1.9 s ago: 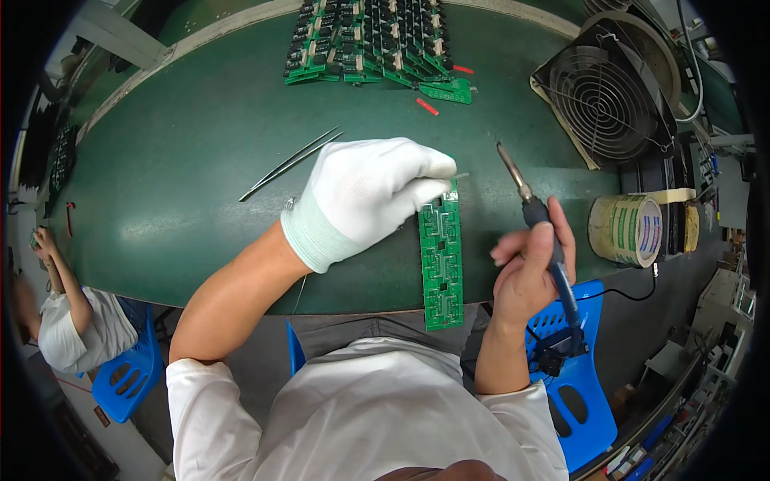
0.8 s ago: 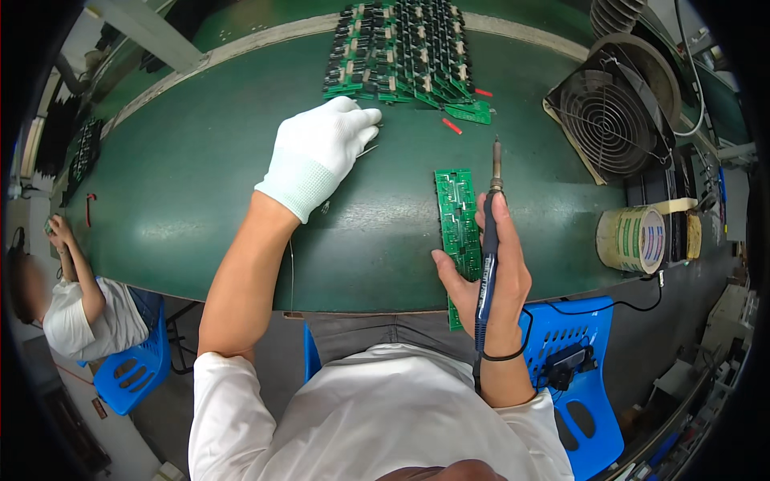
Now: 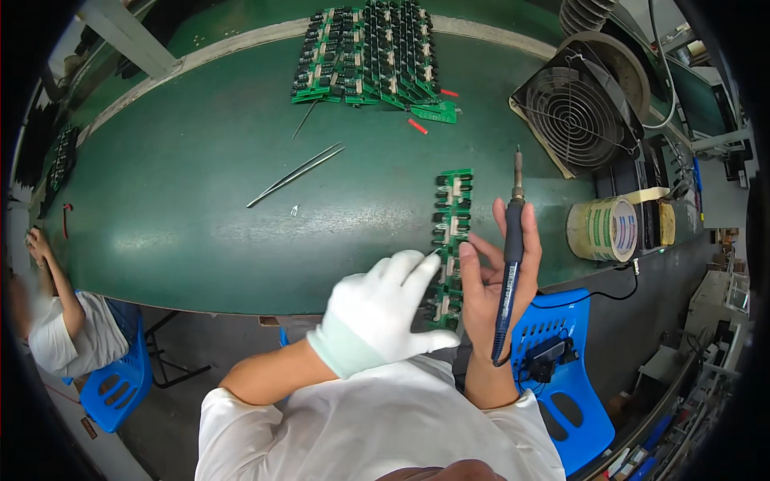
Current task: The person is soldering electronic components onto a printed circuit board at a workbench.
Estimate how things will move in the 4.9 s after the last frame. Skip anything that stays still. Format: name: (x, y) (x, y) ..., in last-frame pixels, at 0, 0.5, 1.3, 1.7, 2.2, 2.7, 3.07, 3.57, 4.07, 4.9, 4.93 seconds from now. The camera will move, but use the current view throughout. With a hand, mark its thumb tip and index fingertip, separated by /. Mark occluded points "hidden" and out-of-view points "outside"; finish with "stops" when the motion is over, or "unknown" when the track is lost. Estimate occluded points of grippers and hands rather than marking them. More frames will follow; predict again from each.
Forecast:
green circuit board strip: (450, 247) (423, 249) (399, 208) (394, 207) (394, 206) (390, 204) (392, 202) (391, 200) (399, 209) (411, 199) (414, 197)
soldering iron: (514, 240) (535, 234) (494, 254) (466, 244) (460, 236) (457, 239) (456, 240) (458, 238) (581, 286) (491, 246) (488, 248)
solder wire: hidden hidden hidden (403, 242) (408, 245) (409, 244) (411, 242) (411, 241) (408, 242) (369, 237) (367, 237)
small three-legged component: (295, 210) (295, 210) (351, 261) hidden hidden hidden hidden hidden hidden (388, 255) (388, 255)
left hand: (432, 306)/(431, 267) (347, 278)/(366, 252) (340, 270)/(339, 264) (389, 272)/(394, 265) (392, 269)/(400, 259) (392, 268)/(400, 260) (396, 269)/(400, 259) (395, 267)/(399, 258) (393, 269)/(400, 260) (364, 266)/(363, 255) (367, 266)/(365, 256)
right hand: (464, 255)/(526, 206) (495, 251)/(549, 202) (432, 275)/(486, 232) (446, 255)/(468, 213) (442, 253)/(452, 211) (438, 255)/(449, 217) (442, 253)/(446, 221) (441, 253)/(448, 214) (525, 299)/(588, 278) (450, 269)/(494, 217) (446, 270)/(490, 219)

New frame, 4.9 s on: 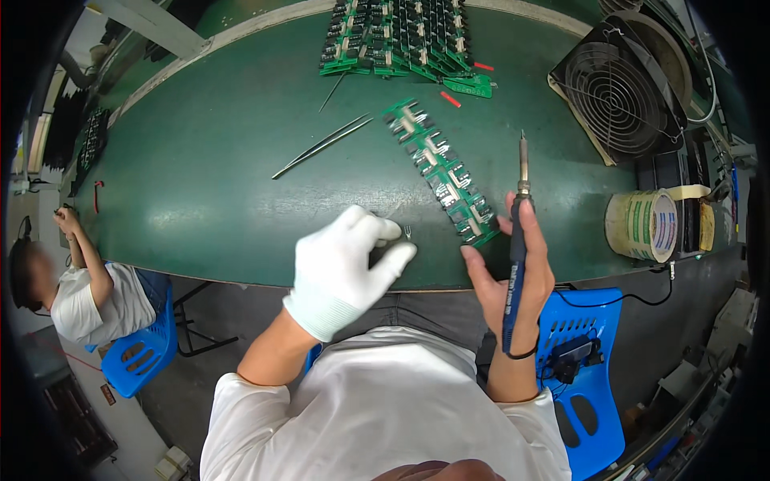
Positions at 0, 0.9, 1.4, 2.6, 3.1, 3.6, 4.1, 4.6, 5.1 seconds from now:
soldering iron: (519, 231) (505, 241) (505, 240) (508, 227) (509, 239) (510, 239) (507, 238) stops
solder wire: (392, 212) (396, 196) (399, 188) (297, 91) (323, 109) hidden hidden hidden hidden
small three-legged component: (408, 233) (408, 233) (417, 215) (390, 217) (390, 217) hidden hidden hidden hidden
left hand: (391, 242)/(389, 232) (398, 228)/(393, 223) (394, 228)/(393, 220) (295, 124)/(296, 114) (323, 151)/(317, 144) (441, 238)/(445, 210) unknown
right hand: (474, 252)/(522, 199) (462, 256)/(509, 214) (463, 258)/(511, 215) (458, 253)/(505, 202) (461, 258)/(512, 210) (462, 260)/(513, 211) unknown

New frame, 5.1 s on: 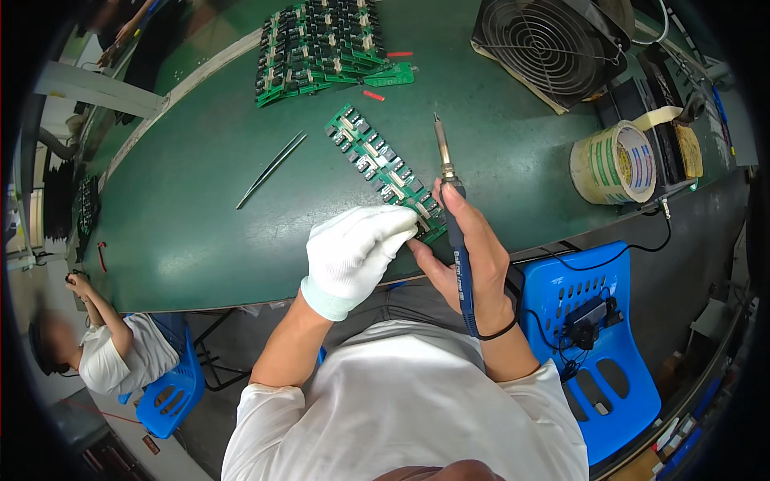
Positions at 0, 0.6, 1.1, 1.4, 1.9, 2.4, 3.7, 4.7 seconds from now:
soldering iron: (455, 216) (452, 216) (454, 213) (456, 214) (457, 213) hidden (457, 214) (451, 238)
small three-legged component: hidden hidden hidden hidden hidden hidden (338, 219) (398, 248)
left hand: (402, 231)/(406, 216) (403, 236)/(412, 221) (401, 230)/(401, 211) (398, 228)/(404, 210) (386, 222)/(391, 202) (390, 224)/(396, 204) (325, 228)/(323, 213) (383, 256)/(380, 235)

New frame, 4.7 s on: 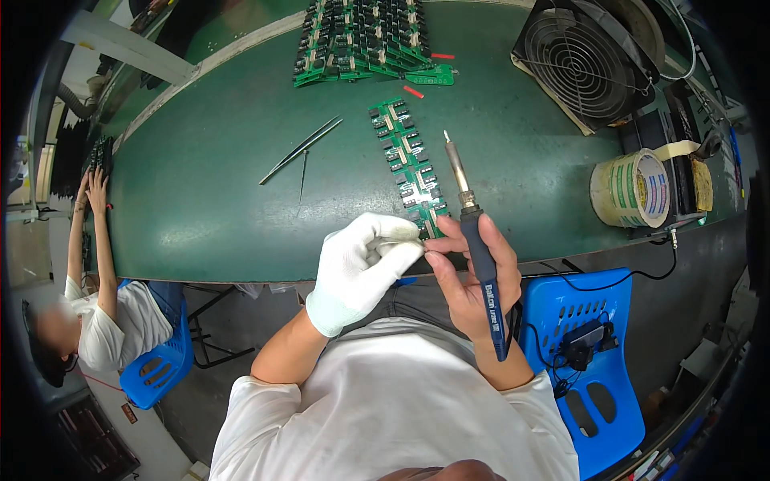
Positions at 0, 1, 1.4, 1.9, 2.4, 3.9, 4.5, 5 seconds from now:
soldering iron: (475, 239) (473, 224) (464, 226) (461, 227) (459, 228) (465, 225) (474, 226) (472, 222)
solder wire: hidden hidden hidden hidden hidden (417, 238) (422, 265) hidden
small three-legged component: (422, 243) (408, 225) (414, 225) (414, 228) (413, 228) hidden hidden hidden
left hand: (406, 249)/(405, 228) (391, 235)/(398, 220) (398, 236)/(404, 221) (398, 234)/(405, 223) (397, 237)/(404, 227) (397, 236)/(407, 223) (399, 251)/(409, 238) (387, 241)/(391, 215)
right hand: (432, 261)/(481, 210) (438, 245)/(475, 192) (435, 249)/(459, 200) unknown

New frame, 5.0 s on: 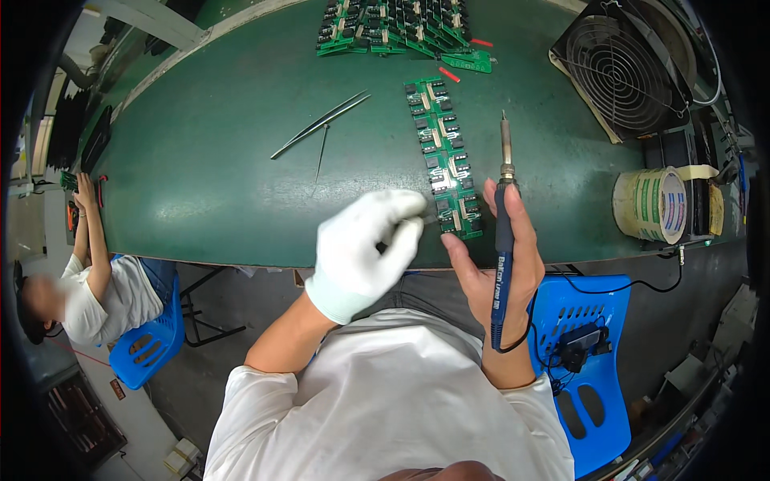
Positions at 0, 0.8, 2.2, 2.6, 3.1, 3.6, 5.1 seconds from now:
green circuit board strip: (443, 156) (415, 238) (419, 235) (420, 231) (421, 230) (420, 229) (426, 224)
soldering iron: (505, 219) (478, 299) stops
left hand: (413, 230)/(421, 203) (412, 307)/(422, 295) (418, 300)/(419, 296) (421, 298)/(419, 295) (423, 295)/(420, 292) (423, 297)/(420, 294) (427, 292)/(423, 292)
right hand: (454, 239)/(505, 185) (431, 313)/(470, 284) (436, 307)/(473, 292) (437, 306)/(474, 292) (438, 305)/(474, 296) (439, 303)/(472, 299) (441, 301)/(479, 292)

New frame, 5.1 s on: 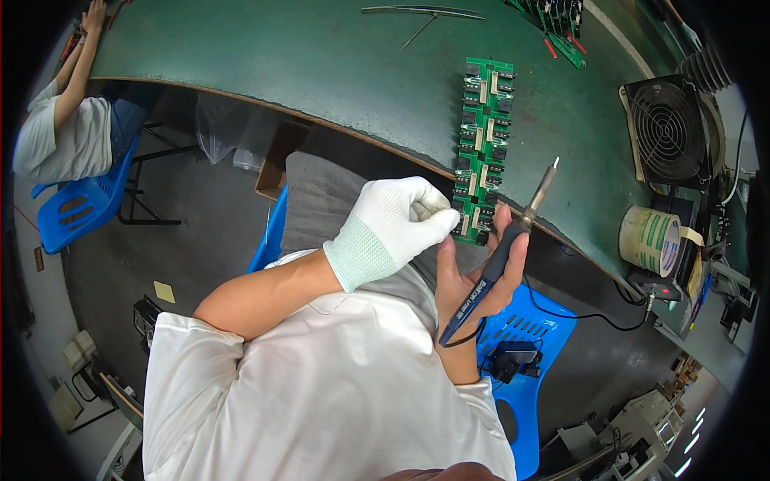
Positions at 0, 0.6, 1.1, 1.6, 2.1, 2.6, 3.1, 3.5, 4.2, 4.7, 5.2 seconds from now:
green circuit board strip: (482, 149) (481, 150) (480, 154) (481, 153) (479, 153) (461, 152) (480, 157) (478, 177) stops
soldering iron: (507, 247) (506, 245) (505, 247) (511, 244) (510, 243) (686, 339) hidden hidden hidden hidden hidden
metal tweezers: (423, 11) (423, 11) (423, 11) (423, 11) (423, 11) (423, 11) (423, 11) (423, 11) (418, 9) (399, 42) (362, 175)
left hand: (445, 220)/(440, 220) (444, 220)/(439, 220) (443, 219)/(436, 220) (446, 219)/(441, 220) (445, 220)/(446, 202) (434, 214)/(436, 197) (460, 211)/(458, 193) (443, 236)/(445, 220) (380, 10)/(375, 0) (321, 91)/(333, 55) (382, 237)/(394, 189)
right hand: (448, 240)/(520, 230) (447, 239)/(523, 229) (448, 240)/(520, 230) (450, 237)/(530, 229) (451, 236)/(530, 223) (693, 335)/(700, 330) (709, 285)/(710, 272) (459, 242)/(469, 211) (454, 230)/(453, 209) (446, 235)/(450, 213) (420, 220)/(434, 196)

